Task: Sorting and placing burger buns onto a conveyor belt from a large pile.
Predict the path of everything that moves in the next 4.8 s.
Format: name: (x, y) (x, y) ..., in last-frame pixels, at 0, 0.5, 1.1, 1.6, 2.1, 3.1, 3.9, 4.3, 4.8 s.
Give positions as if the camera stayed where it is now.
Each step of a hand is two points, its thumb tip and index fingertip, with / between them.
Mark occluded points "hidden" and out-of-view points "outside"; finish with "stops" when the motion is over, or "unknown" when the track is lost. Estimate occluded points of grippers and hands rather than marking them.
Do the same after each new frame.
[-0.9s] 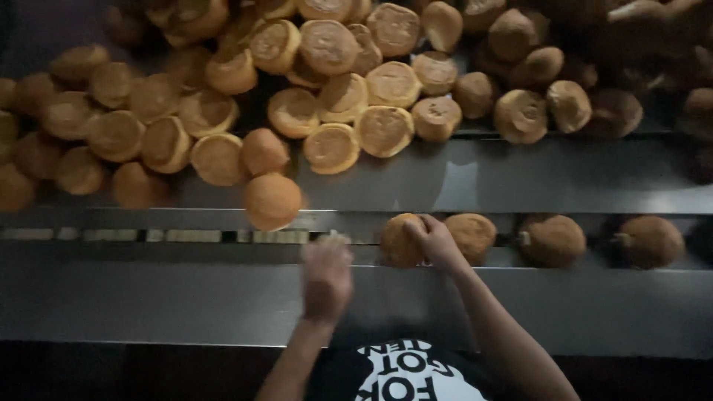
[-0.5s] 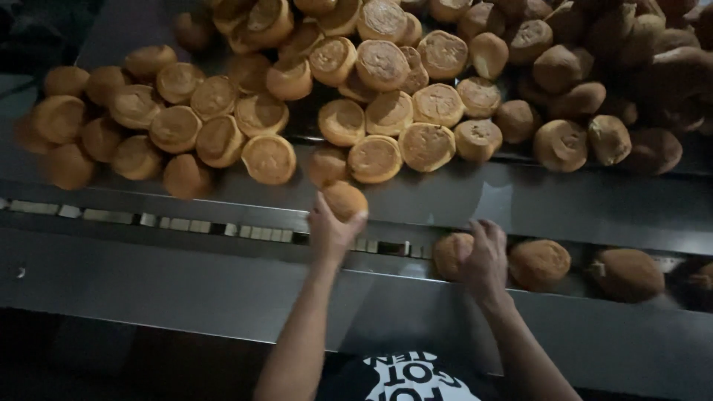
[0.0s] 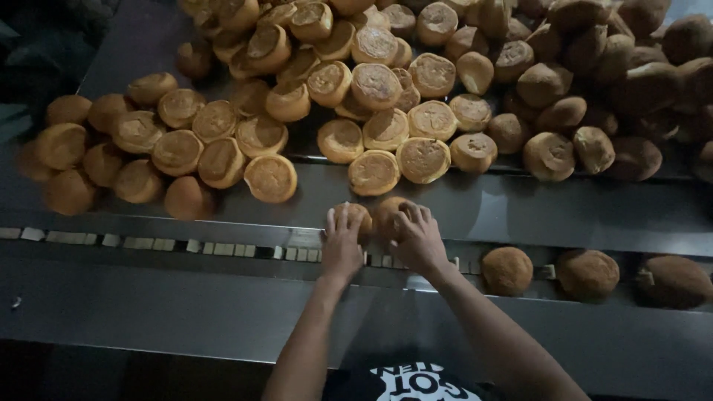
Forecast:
golden burger bun: (352, 222) (377, 254) (627, 224) (627, 224) (627, 224) (627, 224) (627, 224) hidden hidden
golden burger bun: (393, 218) (460, 258) (578, 231) (578, 231) (578, 231) (578, 231) hidden hidden hidden
golden burger bun: (474, 153) (474, 153) (480, 150) (407, 252) (590, 230) stops
golden burger bun: (271, 178) (271, 178) (271, 178) (271, 178) (276, 171) (376, 242) (711, 241) stops
golden burger bun: (549, 156) (549, 156) (549, 156) (549, 156) (548, 144) (432, 250) outside stops
golden burger bun: (189, 198) (189, 198) (189, 198) (189, 198) (189, 198) (189, 198) (344, 232) (559, 252) (559, 252)
golden burger bun: (507, 133) (507, 133) (507, 133) (507, 133) (507, 133) (507, 133) (484, 143) (435, 203) (319, 237)
left hand: (357, 250)/(363, 214) (383, 279)/(384, 248) (377, 238)/(366, 215) (349, 252)/(337, 239) (307, 194)/(273, 161) (342, 250)/(332, 238) (362, 259)/(340, 223) (306, 240)/(294, 223) (302, 247)/(292, 238)
right hand: (390, 247)/(391, 219) (452, 285)/(450, 263) (469, 172)/(484, 149) (411, 256)/(410, 237) (507, 172)/(531, 148) (445, 249)/(453, 237) (474, 167)/(486, 138) (442, 228)/(454, 197) (319, 276)/(306, 242)

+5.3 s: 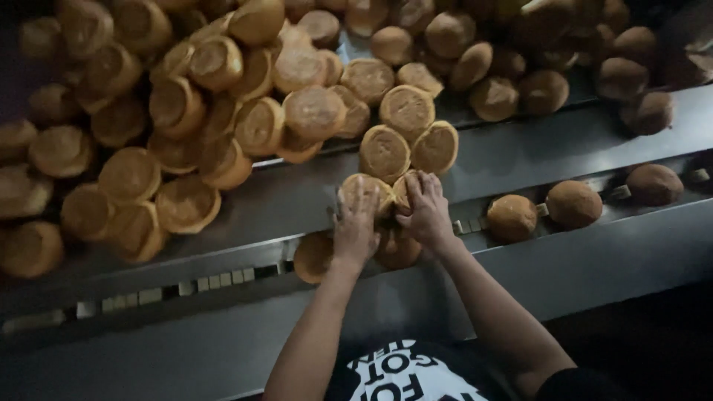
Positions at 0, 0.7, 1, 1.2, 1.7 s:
golden burger bun: (364, 196) (269, 261) (241, 282) (267, 269) (267, 269)
golden burger bun: (412, 192) (389, 200) (338, 254) (347, 254) (347, 254)
golden burger bun: (384, 151) (384, 151) (384, 151) (384, 151) (355, 163)
golden burger bun: (435, 148) (435, 148) (435, 148) (435, 148) (401, 176)
left hand: (374, 234)/(375, 191) (244, 255)/(251, 251) (218, 271)/(206, 280) (245, 266)/(226, 259) (365, 209)/(356, 158)
right hand: (396, 218)/(407, 176) (402, 182)/(388, 187) (346, 225)/(347, 232) (370, 229)/(380, 210) (396, 197)/(390, 166)

